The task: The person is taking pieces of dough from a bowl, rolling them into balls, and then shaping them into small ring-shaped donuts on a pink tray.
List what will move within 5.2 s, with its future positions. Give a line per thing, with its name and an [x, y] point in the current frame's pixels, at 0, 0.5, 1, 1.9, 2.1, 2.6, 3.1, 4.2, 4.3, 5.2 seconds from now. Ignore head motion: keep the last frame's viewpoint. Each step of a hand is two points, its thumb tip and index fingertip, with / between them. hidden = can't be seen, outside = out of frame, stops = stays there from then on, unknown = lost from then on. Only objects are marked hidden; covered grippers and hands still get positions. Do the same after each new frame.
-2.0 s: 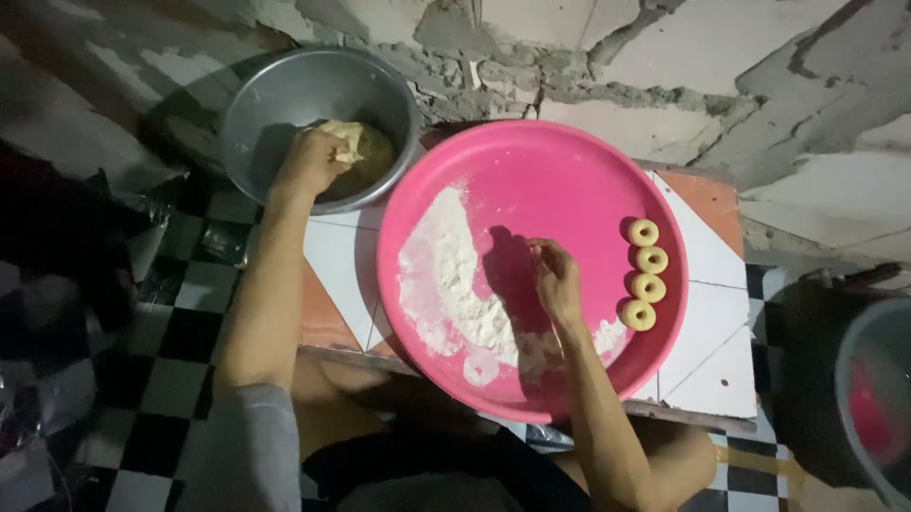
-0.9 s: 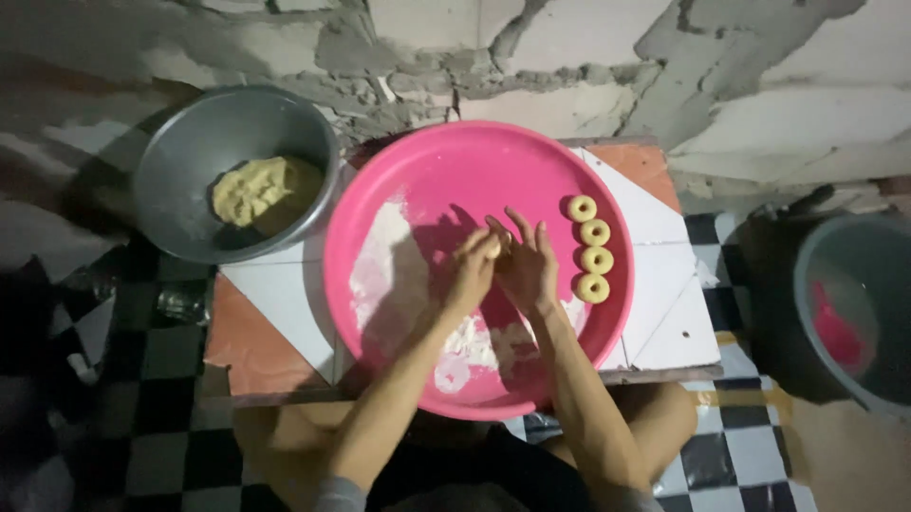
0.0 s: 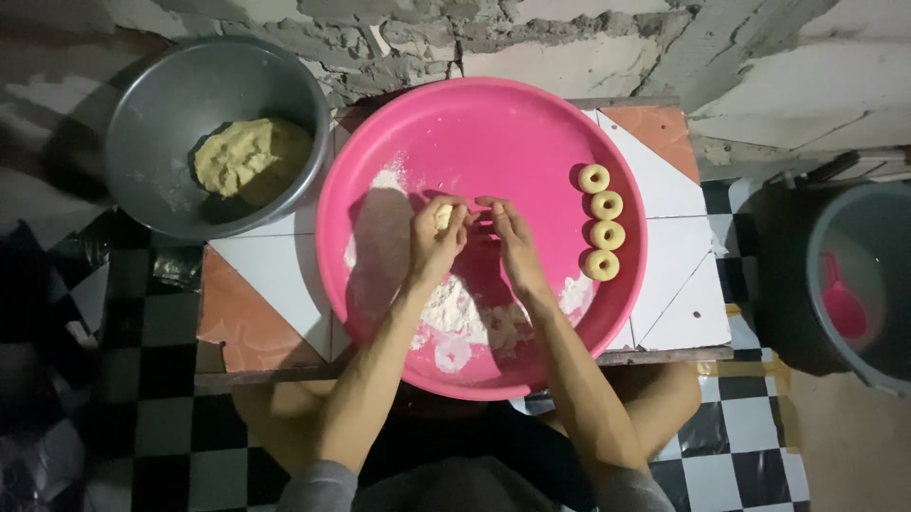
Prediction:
small piece of yellow dough: [446, 216] [438, 228] [477, 224] [508, 212] [504, 226] [505, 224] [499, 218] [500, 215] [506, 221] [512, 204]
left hand: [463, 207]/[467, 204] [422, 198]/[443, 232] [480, 218]/[480, 216] [481, 219]/[483, 216] [479, 220]/[483, 217] [474, 231]/[484, 216] [469, 225]/[479, 206] [494, 210]/[493, 213] [506, 233]/[502, 222] [497, 208]/[505, 192]
right hand: [495, 203]/[473, 200] [448, 241]/[450, 235] [461, 243]/[473, 193] [510, 219]/[516, 210] [512, 238]/[505, 238] [504, 219]/[524, 208] [499, 234]/[488, 218] [610, 227]/[627, 201] [627, 245]/[660, 210] [644, 239]/[662, 207]

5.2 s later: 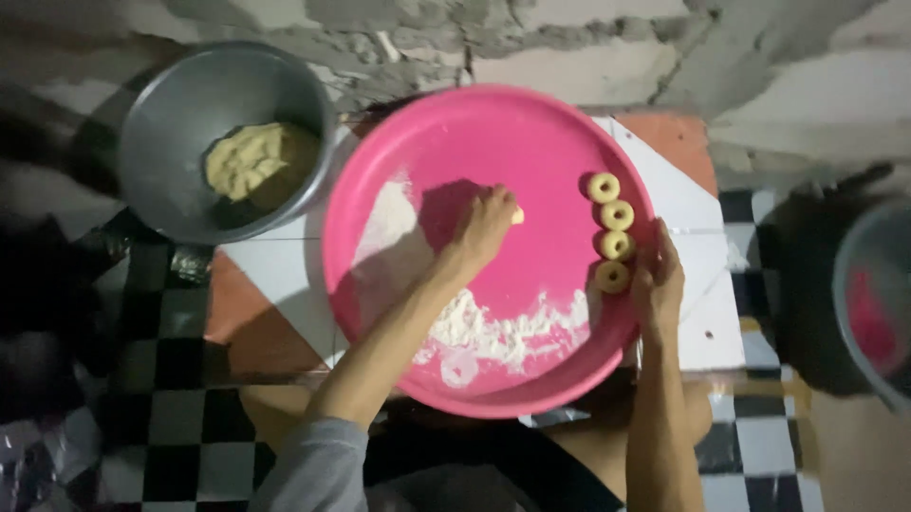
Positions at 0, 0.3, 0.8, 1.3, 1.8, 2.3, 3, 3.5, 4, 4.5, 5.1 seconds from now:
small piece of yellow dough: [512, 215] [494, 208] [494, 208] [494, 208] [494, 208] [494, 208] [501, 217] [499, 213] [493, 257] stops
left hand: [497, 219]/[505, 203] [432, 215]/[447, 197] [280, 160]/[284, 149] [257, 135]/[248, 130] [237, 139]/[248, 140] [230, 134]/[244, 140] [498, 231]/[499, 210] [491, 220]/[493, 208] [487, 256]/[488, 226] [509, 263]/[496, 251] [490, 229]/[498, 218]
right hand: [642, 253]/[662, 220] [636, 243]/[653, 206] [626, 251]/[643, 210] [614, 252]/[630, 210] [617, 252]/[634, 216] [619, 254]/[637, 217] [619, 261]/[639, 223] [620, 252]/[636, 217] [627, 261]/[637, 225] [628, 257]/[644, 227] [628, 261]/[646, 230]

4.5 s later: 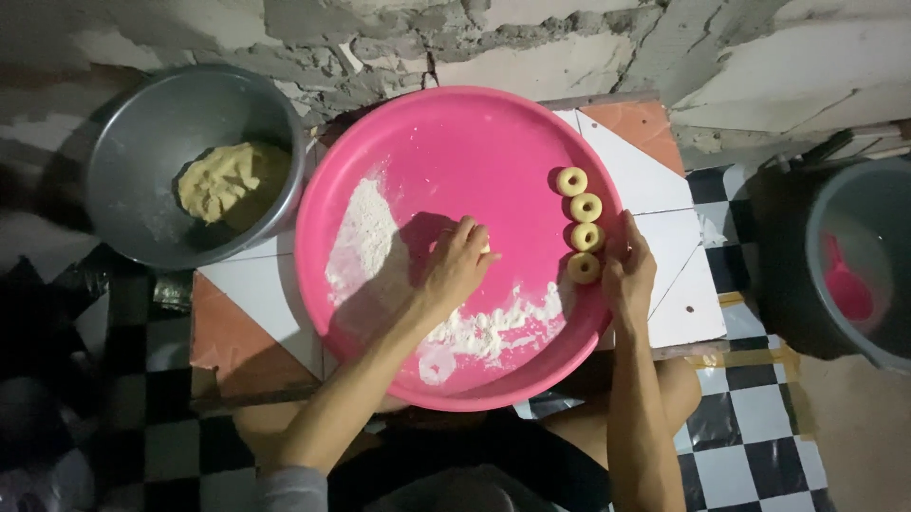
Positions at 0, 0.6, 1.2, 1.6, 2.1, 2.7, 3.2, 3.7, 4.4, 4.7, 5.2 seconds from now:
small piece of yellow dough: [480, 246] [479, 247] [478, 249] [478, 250] [479, 252] [481, 254] [490, 234] [488, 238] [491, 245] [487, 233] [493, 229]
left hand: [496, 256]/[481, 245] [475, 223]/[482, 211] [477, 258]/[472, 250] [486, 227]/[496, 211] [481, 225]/[481, 231] [487, 268]/[480, 261] [477, 236]/[488, 222] [493, 238]/[482, 241] [496, 260]/[480, 262] [485, 238]/[483, 224] [490, 242]/[500, 228]

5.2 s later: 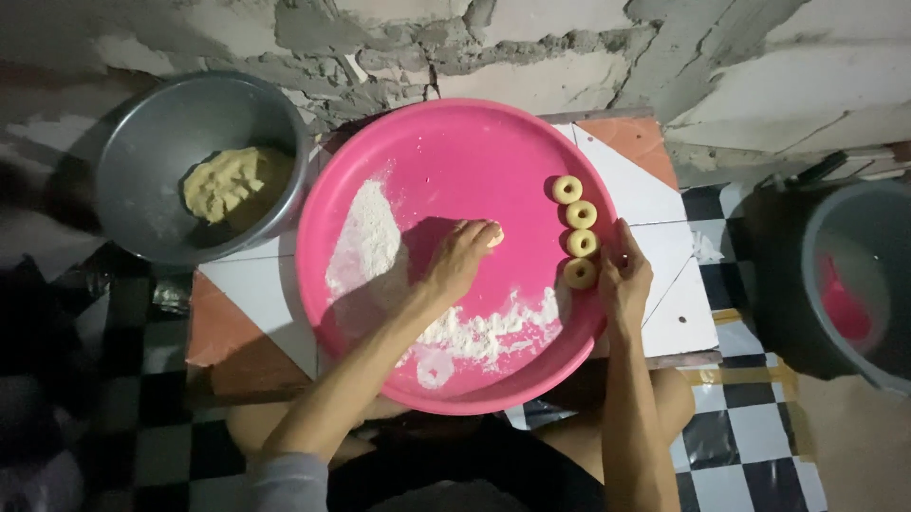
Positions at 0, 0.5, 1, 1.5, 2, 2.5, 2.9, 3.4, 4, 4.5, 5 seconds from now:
small piece of yellow dough: [492, 235] [495, 254] [487, 271] [487, 265] [486, 260] [488, 261] [490, 262] [489, 253] [489, 247] [499, 248] [487, 260]
left hand: [489, 248]/[499, 234] [486, 243]/[492, 227] [503, 275]/[488, 275] [482, 235]/[487, 233] [495, 259]/[495, 260] [484, 250]/[499, 234] [480, 280]/[491, 261] [492, 251]/[488, 232] [497, 257]/[483, 238] [493, 245]/[498, 231] [492, 276]/[489, 273]

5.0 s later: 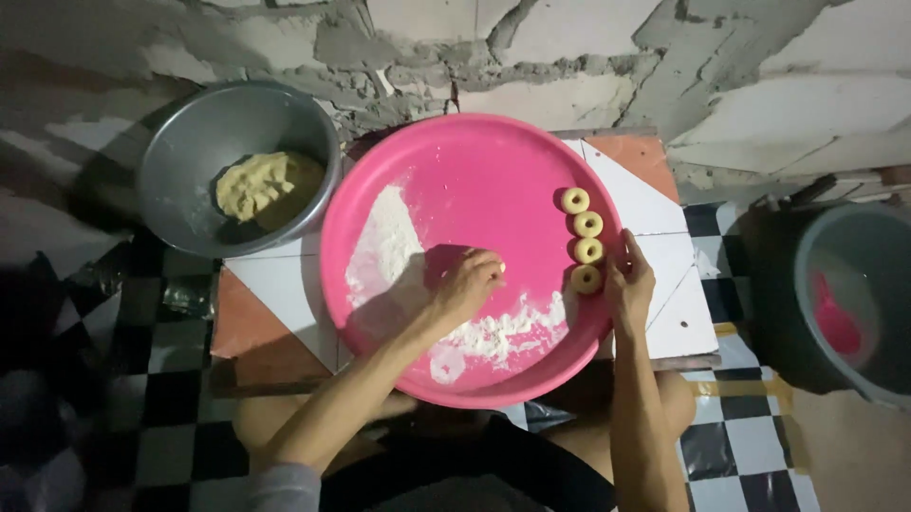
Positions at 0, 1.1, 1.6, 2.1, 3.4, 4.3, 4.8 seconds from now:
small piece of yellow dough: [497, 267] hidden [499, 279] hidden [495, 253] [499, 251] [501, 235]
left hand: [502, 282]/[498, 280] [493, 242]/[509, 223] [485, 284]/[500, 286] [503, 270]/[517, 261] [491, 259]/[485, 253] [497, 264]/[496, 256] [500, 249]/[499, 240]

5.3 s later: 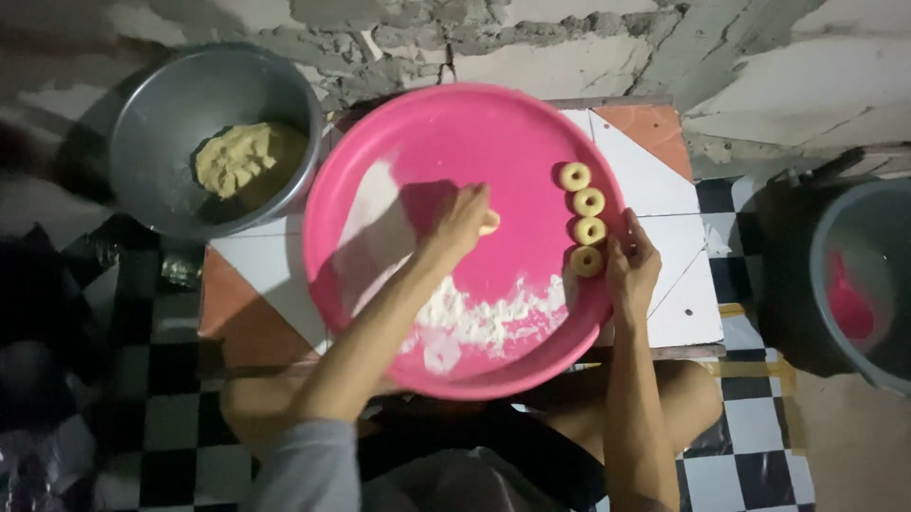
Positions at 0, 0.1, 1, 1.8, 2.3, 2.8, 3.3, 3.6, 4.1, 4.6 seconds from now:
small piece of yellow dough: [488, 222] [499, 218] [495, 227] [500, 230] [499, 232] [490, 232] [495, 233] [487, 252] [484, 245] [494, 245]
left hand: [483, 185]/[490, 198] [489, 218]/[493, 191] [500, 224]/[490, 191] [481, 238]/[498, 205] [493, 246]/[500, 223] [488, 238]/[487, 209] [487, 238]/[488, 223] [467, 265]/[480, 262] [471, 263]/[468, 255] [479, 221]/[486, 212]

